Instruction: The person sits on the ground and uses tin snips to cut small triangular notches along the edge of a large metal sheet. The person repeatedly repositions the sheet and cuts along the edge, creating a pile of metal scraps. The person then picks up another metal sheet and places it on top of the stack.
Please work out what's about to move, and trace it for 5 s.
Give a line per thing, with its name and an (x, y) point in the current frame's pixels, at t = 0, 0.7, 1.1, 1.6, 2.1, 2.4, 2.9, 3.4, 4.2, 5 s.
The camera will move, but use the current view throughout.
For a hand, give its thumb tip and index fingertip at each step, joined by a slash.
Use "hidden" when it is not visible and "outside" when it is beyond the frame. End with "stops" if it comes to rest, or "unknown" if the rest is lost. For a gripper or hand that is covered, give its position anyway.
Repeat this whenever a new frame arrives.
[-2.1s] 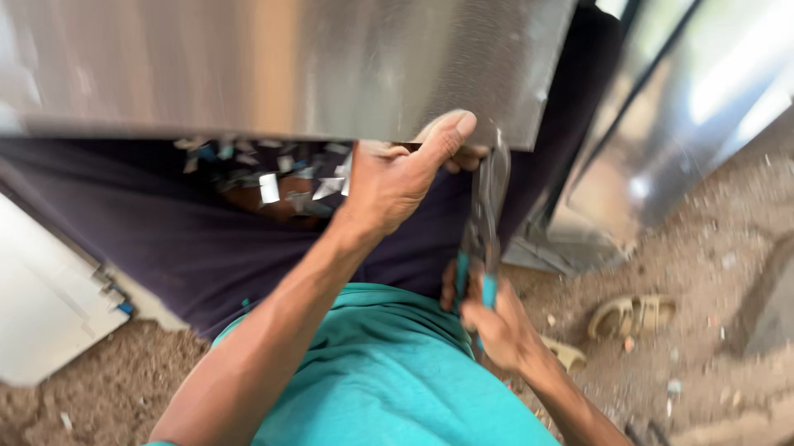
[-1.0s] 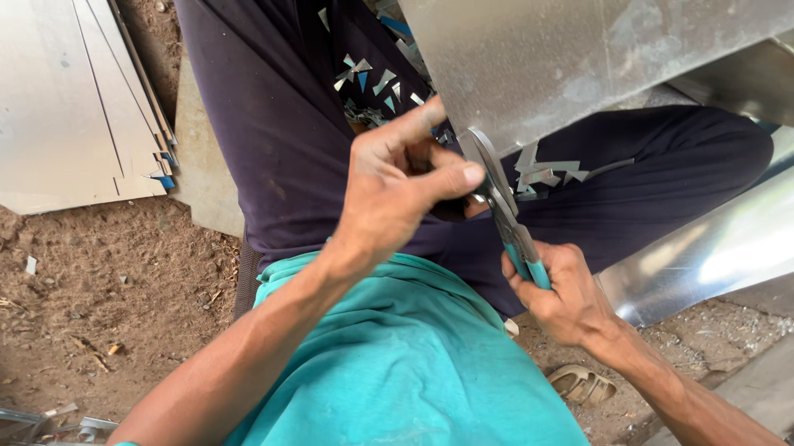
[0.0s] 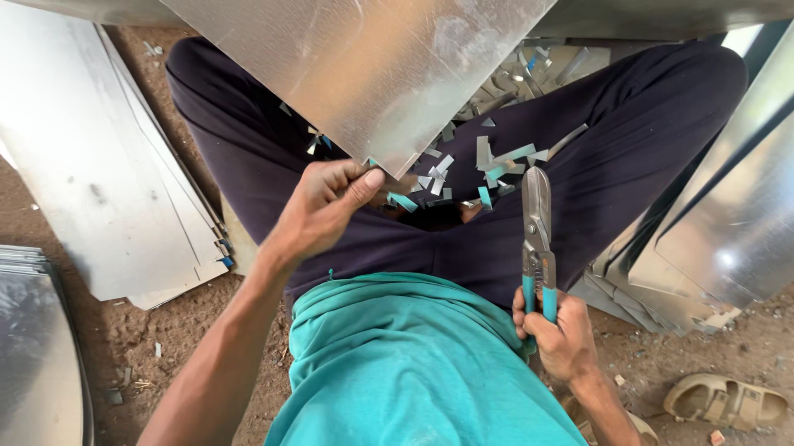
tin snips with teal handles: (537, 245) (538, 230) (554, 228) (581, 229) (532, 234) (557, 239) (551, 243) (525, 253) (426, 204) (529, 215)
metal sheet with white stains and scribble: (372, 62) (383, 24) (393, 36) (382, 11) (345, 21) (338, 25) (346, 25) (436, 6) (375, 32) (364, 64)
left hand: (378, 176)/(388, 184) (537, 149)/(535, 143) (564, 156)/(563, 156) (548, 136)/(532, 136) (532, 187)/(514, 172) (498, 154)/(501, 153) (403, 98)/(424, 105) (208, 85)/(250, 86) (307, 156)/(322, 146) (445, 122)/(458, 135)
right hand: (531, 318)/(516, 310) (513, 313)/(494, 270) (524, 304)/(511, 271) (587, 294)/(590, 288) (530, 292)/(526, 284) (539, 306)/(529, 296) (534, 309)/(524, 299) (507, 317)/(497, 301) (437, 287)/(427, 263) (507, 305)/(494, 261)

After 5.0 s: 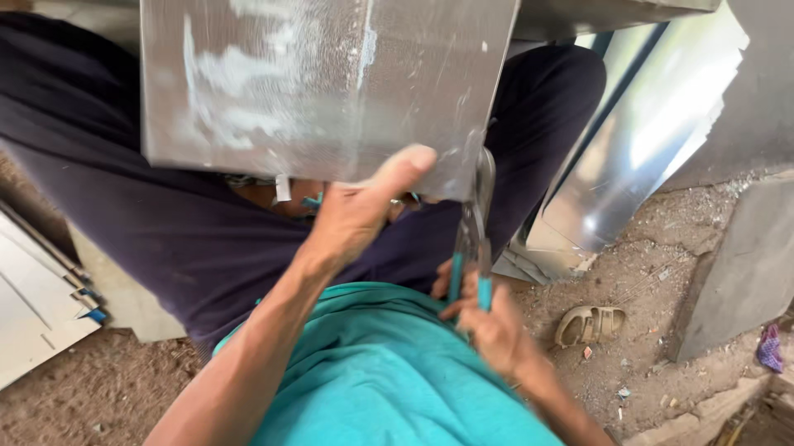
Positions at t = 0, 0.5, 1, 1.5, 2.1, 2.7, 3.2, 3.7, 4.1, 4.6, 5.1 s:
tin snips with teal handles: (474, 233) (481, 220) (482, 213) (479, 215) (491, 231) (417, 216) (440, 207) (428, 220) (433, 212) (480, 241) (479, 244)
metal sheet with white stains and scribble: (323, 87) (350, 96) (335, 108) (351, 109) (343, 62) (305, 99) (321, 101) (350, 80) (357, 80) (348, 70) (346, 54)
left hand: (416, 155)/(422, 165) (467, 154)/(469, 142) (461, 160)/(463, 143) (456, 181)/(457, 168) (366, 193)/(332, 166) (287, 230)/(236, 172) (294, 231)/(251, 171) (342, 197)/(295, 141) (353, 196)/(310, 144) (352, 170)/(331, 114) (350, 157)/(351, 153)
right hand: (464, 321)/(443, 277) (457, 309)/(445, 246) (449, 286)/(439, 272) (438, 291)/(429, 278) (494, 300)/(483, 295) (472, 296)/(435, 259) (487, 274)/(476, 261) (450, 316)/(425, 268) (452, 287)/(447, 283) (490, 317)/(473, 307) (480, 309)/(464, 304)

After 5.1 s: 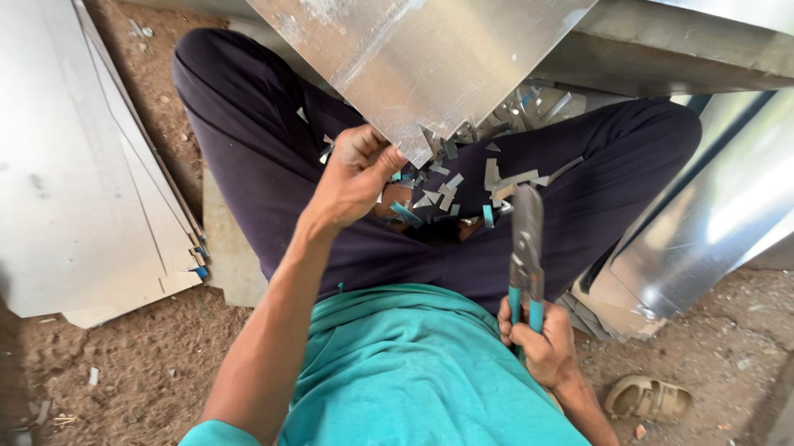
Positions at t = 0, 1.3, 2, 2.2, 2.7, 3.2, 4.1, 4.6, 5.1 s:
tin snips with teal handles: (526, 260) (566, 251) (552, 249) (529, 266) (442, 237) (479, 268) (497, 250) (476, 258) (453, 215)
metal sheet with white stains and scribble: (428, 56) (510, 88) (510, 91) (513, 84) (537, 97) (574, 45) hidden hidden hidden
plain shiny metal sheet: (738, 10) (738, 10) (738, 10) (738, 10) (738, 10) (738, 10) (738, 10) outside (558, 13)
left hand: (415, 150)/(416, 147) (566, 181)/(567, 180) (558, 168)/(549, 168) (423, 130)/(412, 120) (391, 180)/(362, 162) (470, 167)/(471, 67) outside (384, 116)/(368, 83) (381, 147)/(373, 101)
right hand: (516, 326)/(501, 318) (525, 313)/(515, 305) (517, 317)/(506, 306) (513, 335)/(498, 310) (463, 311)/(444, 288) (482, 326)/(475, 323) (496, 313)/(480, 309) (485, 316)/(473, 301) (456, 299)/(439, 268)

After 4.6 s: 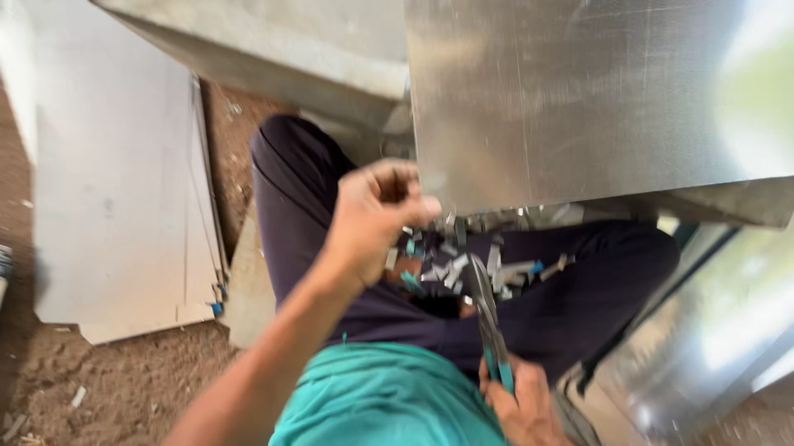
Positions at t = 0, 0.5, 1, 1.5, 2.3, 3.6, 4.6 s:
tin snips with teal handles: (489, 325) (474, 280) (479, 285) (519, 297) (525, 285) (536, 282) (468, 289)
plain shiny metal sheet: (595, 99) (534, 123) (534, 147) (455, 151) (451, 160) (500, 162) (431, 158)
left hand: (431, 189)/(422, 162) (425, 212)/(423, 176) (437, 145)/(423, 195) (516, 219)/(517, 216) (519, 223)/(524, 213) (549, 225)/(546, 219) (398, 243)/(379, 197)
right hand: (493, 383)/(482, 367) (469, 357)/(456, 327) (482, 349)/(472, 345) (481, 368)/(473, 319) (483, 333)/(476, 321) (489, 345)/(482, 319) (497, 359)/(465, 320)

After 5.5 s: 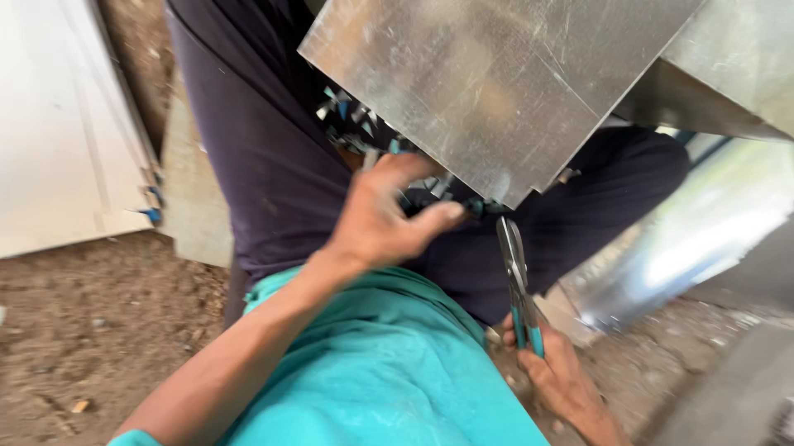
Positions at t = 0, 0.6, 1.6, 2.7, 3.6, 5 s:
tin snips with teal handles: (519, 287) (483, 258) (509, 261) (498, 207) (547, 271) (583, 264)
plain shiny metal sheet: (496, 81) (606, 151) (749, 6) (603, 59) (662, 104) (586, 75)
left hand: (451, 201)/(439, 169) (459, 193)/(446, 173) (517, 81)/(520, 89) (430, 144)/(393, 132) (549, 149)/(546, 150) (647, 194)/(634, 184)
right hand: (528, 357)/(508, 330) (493, 333)/(472, 297) (496, 319)/(489, 319) (549, 252)/(549, 257) (533, 328)/(516, 304) (552, 323)/(536, 292)

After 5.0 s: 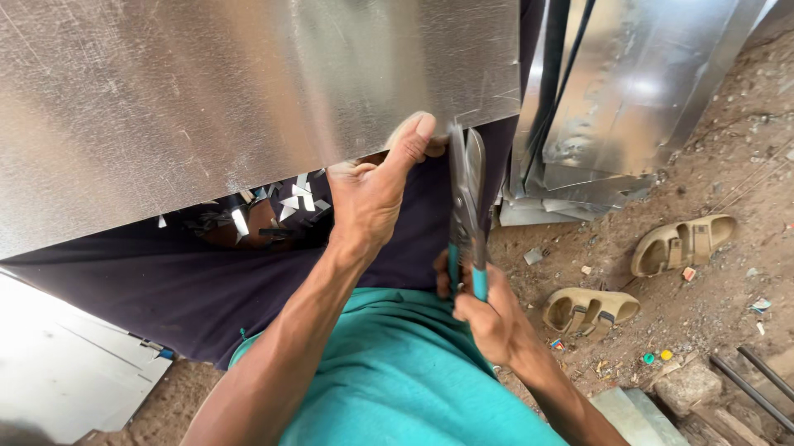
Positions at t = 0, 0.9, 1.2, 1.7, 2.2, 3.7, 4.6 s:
tin snips with teal handles: (466, 213) (435, 248) (392, 256) (315, 255) (317, 259) (418, 183) (405, 198)
plain shiny metal sheet: (248, 97) (206, 110) (178, 133) (122, 150) (166, 138) (152, 93) (126, 88)
left hand: (431, 130)/(426, 118) (304, 147)/(300, 141) (179, 259)/(166, 239) (172, 277)/(142, 286) (203, 280)/(179, 282) (376, 124)/(374, 114) (347, 143)/(329, 126)
right hand: (463, 304)/(441, 274) (456, 314)/(443, 308) (435, 319)/(407, 294) (368, 325)/(336, 284) (365, 315)/(350, 307) (407, 271)/(387, 229) (408, 288)/(388, 250)

